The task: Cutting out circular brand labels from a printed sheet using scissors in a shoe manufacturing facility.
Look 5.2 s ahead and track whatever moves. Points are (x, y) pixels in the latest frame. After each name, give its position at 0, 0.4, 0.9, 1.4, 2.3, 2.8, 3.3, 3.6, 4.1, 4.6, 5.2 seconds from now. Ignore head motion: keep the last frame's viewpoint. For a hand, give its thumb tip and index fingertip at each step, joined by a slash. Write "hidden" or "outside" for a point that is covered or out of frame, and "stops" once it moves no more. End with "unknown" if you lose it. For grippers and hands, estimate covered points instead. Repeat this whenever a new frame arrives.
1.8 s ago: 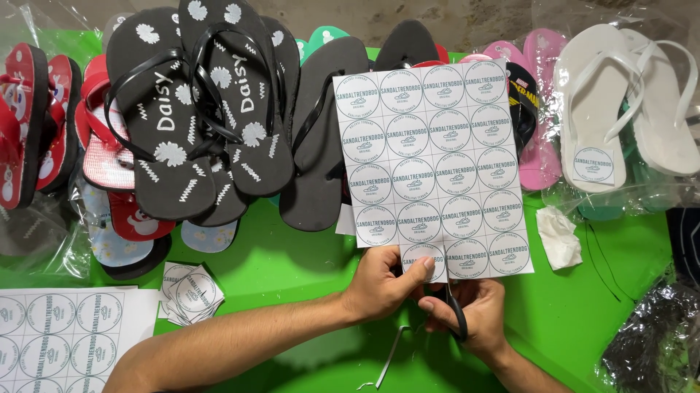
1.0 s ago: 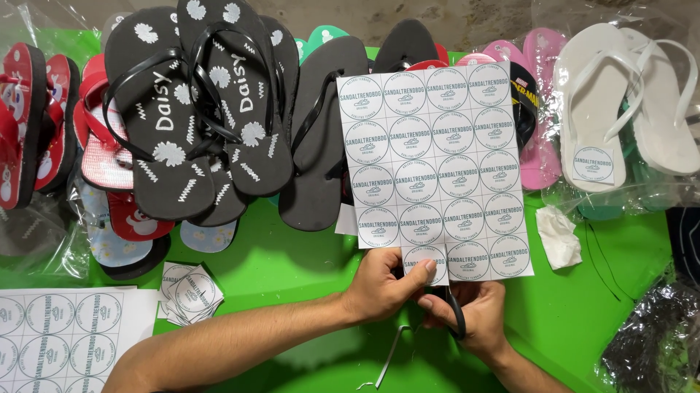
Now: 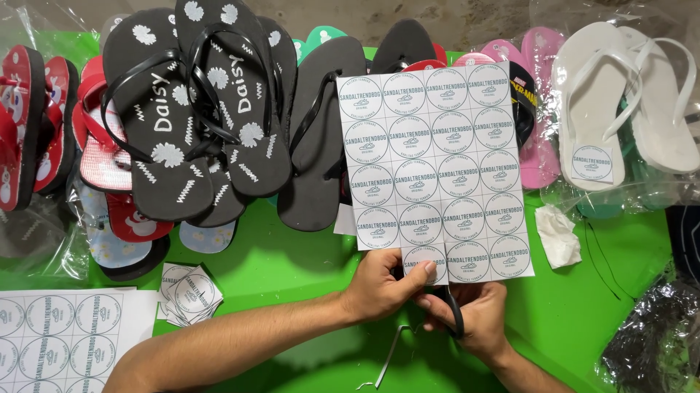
printed label sheet: (434, 169) (444, 169) (455, 174) (446, 169) (384, 178) (390, 176) (395, 188) (399, 194) (399, 198) (396, 202) (396, 204)
black-handled scissors: (450, 299) (461, 300) (471, 300) (469, 300) (461, 289) (457, 282) (459, 285) stops
left hand: (430, 267)/(423, 284) (422, 272)/(423, 268) (390, 194)/(421, 215) (412, 201)/(431, 198) (385, 238)/(402, 239) (376, 236)/(393, 266) (398, 250)/(406, 274) (402, 257)/(411, 255) (408, 260)/(412, 277) stops
right hand: (419, 297)/(428, 278) (429, 299)/(441, 286) (445, 300)/(453, 282) (439, 306)/(448, 306) (432, 299)/(440, 277) (430, 289)/(443, 269) (427, 289)/(437, 269) (430, 288)/(438, 269) (429, 288)/(438, 263) (432, 296)/(441, 261) (435, 286)/(449, 245)

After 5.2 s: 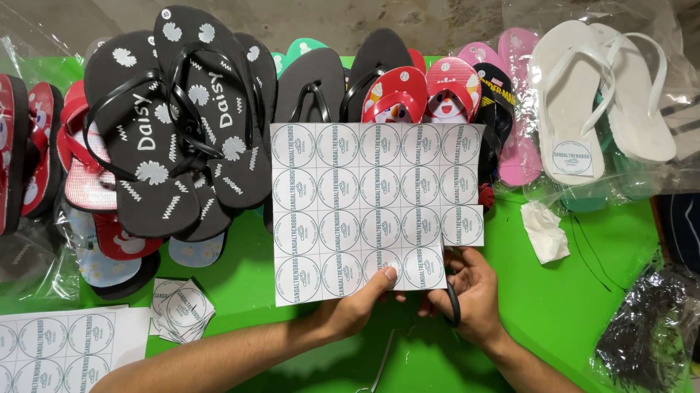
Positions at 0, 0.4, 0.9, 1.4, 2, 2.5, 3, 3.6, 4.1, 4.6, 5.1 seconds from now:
printed label sheet: (377, 210) (378, 212) (378, 211) (382, 205) (379, 213) (384, 218) stops
left hand: (394, 269)/(398, 281) (395, 270)/(400, 291) (396, 271)/(398, 295) (387, 267)/(390, 288) (387, 272)/(397, 258) (389, 277)/(392, 300) (391, 277)/(393, 299) (391, 277)/(394, 297) (392, 276)/(397, 291) (391, 277)/(398, 287) (394, 281)/(397, 301)
right hand: (421, 288)/(433, 246) (420, 288)/(434, 246) (421, 289)/(435, 248) (422, 287)/(436, 244) (422, 288)/(435, 248) (423, 297)/(439, 255) (422, 293)/(435, 260) (421, 290)/(434, 260) (421, 290)/(435, 258) (421, 290)/(436, 256) (423, 293)/(440, 264)

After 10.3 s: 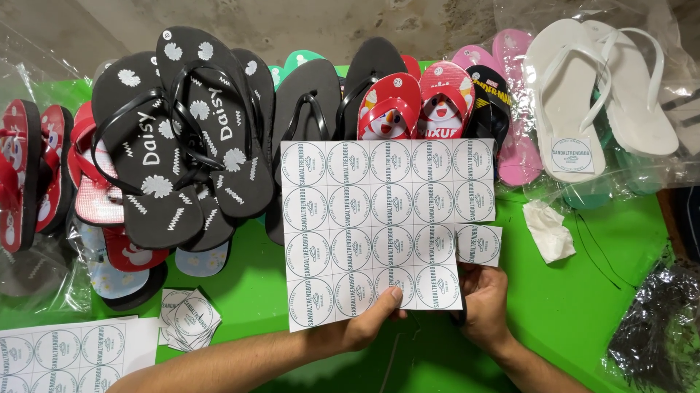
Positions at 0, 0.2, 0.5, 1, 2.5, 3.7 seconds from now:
right hand: (428, 292)/(437, 258) (427, 292)/(437, 260) (427, 291)/(437, 259) (420, 303)/(438, 258) (430, 289)/(447, 256) (429, 289)/(447, 255)

